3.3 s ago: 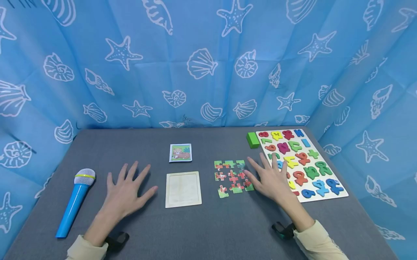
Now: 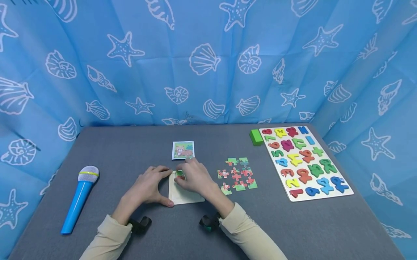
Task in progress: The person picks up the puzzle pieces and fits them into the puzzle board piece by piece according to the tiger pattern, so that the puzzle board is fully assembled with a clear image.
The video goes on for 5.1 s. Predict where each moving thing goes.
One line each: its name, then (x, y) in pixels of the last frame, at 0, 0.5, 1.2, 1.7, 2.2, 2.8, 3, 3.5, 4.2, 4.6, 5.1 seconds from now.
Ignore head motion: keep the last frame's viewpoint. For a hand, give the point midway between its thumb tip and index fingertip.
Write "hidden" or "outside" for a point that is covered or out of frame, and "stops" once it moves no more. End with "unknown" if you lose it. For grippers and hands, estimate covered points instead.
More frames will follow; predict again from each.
right hand: (179, 175) (175, 177) (180, 177) (181, 178) (181, 177) (182, 176) (188, 171) (212, 161) (233, 161) (232, 162) (229, 160)

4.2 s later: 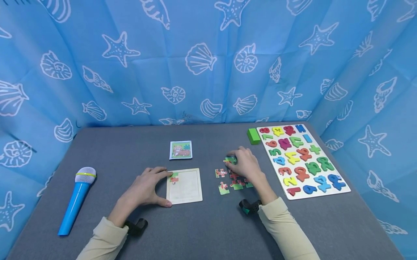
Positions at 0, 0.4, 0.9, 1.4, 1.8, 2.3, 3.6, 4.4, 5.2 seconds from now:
green puzzle piece with orange and yellow patches: (230, 160) (229, 160) (227, 158) (218, 157) (210, 161) (199, 167) (182, 176) stops
right hand: (230, 160) (230, 161) (227, 159) (218, 158) (209, 161) (199, 167) (181, 178) stops

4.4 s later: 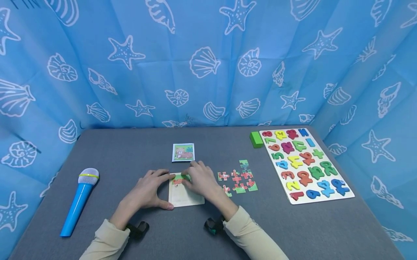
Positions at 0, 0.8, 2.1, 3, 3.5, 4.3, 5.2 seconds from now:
green and blue corner puzzle piece: (244, 164) (244, 164) (244, 164) (244, 164) (243, 161) (218, 167) (194, 177)
right hand: (185, 178) (185, 180) (214, 164) (244, 164) (242, 160) (215, 167) (192, 179)

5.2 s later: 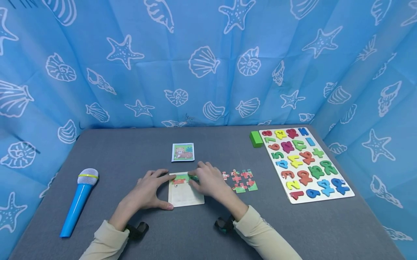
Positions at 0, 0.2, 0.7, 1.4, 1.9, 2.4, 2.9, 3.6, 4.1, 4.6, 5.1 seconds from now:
tiger face puzzle piece: (225, 176) (225, 176) (225, 176) (225, 176) (225, 176) (225, 176) (225, 176) (221, 177) (219, 175) (204, 178) (180, 186)
right hand: (192, 179) (193, 179) (195, 179) (194, 180) (194, 179) (210, 174) (216, 179) (220, 178) (218, 176) (202, 179) (181, 191)

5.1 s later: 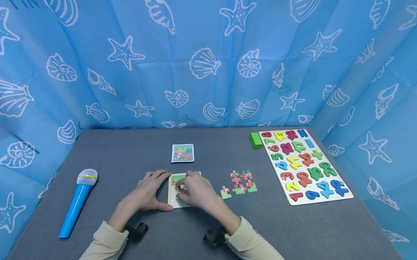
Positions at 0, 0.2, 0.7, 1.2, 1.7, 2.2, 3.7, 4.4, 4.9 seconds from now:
orange tiger body puzzle piece: (236, 178) (236, 178) (236, 178) (236, 178) (236, 178) (236, 178) (236, 176) (233, 174) (221, 176)
right hand: (181, 192) (176, 194) (176, 190) (180, 189) (182, 191) (183, 186) (235, 178) (232, 175) (220, 176)

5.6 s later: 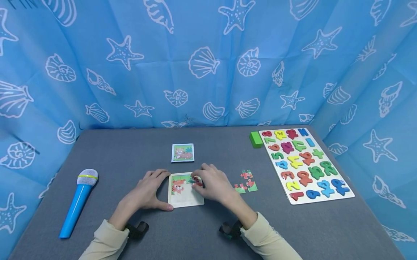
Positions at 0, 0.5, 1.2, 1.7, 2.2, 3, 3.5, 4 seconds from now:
orange tiger body puzzle piece: (197, 181) (184, 186) stops
right hand: (196, 183) (184, 189) (185, 190) (186, 189) (188, 187) (231, 176) (246, 175) (246, 175)

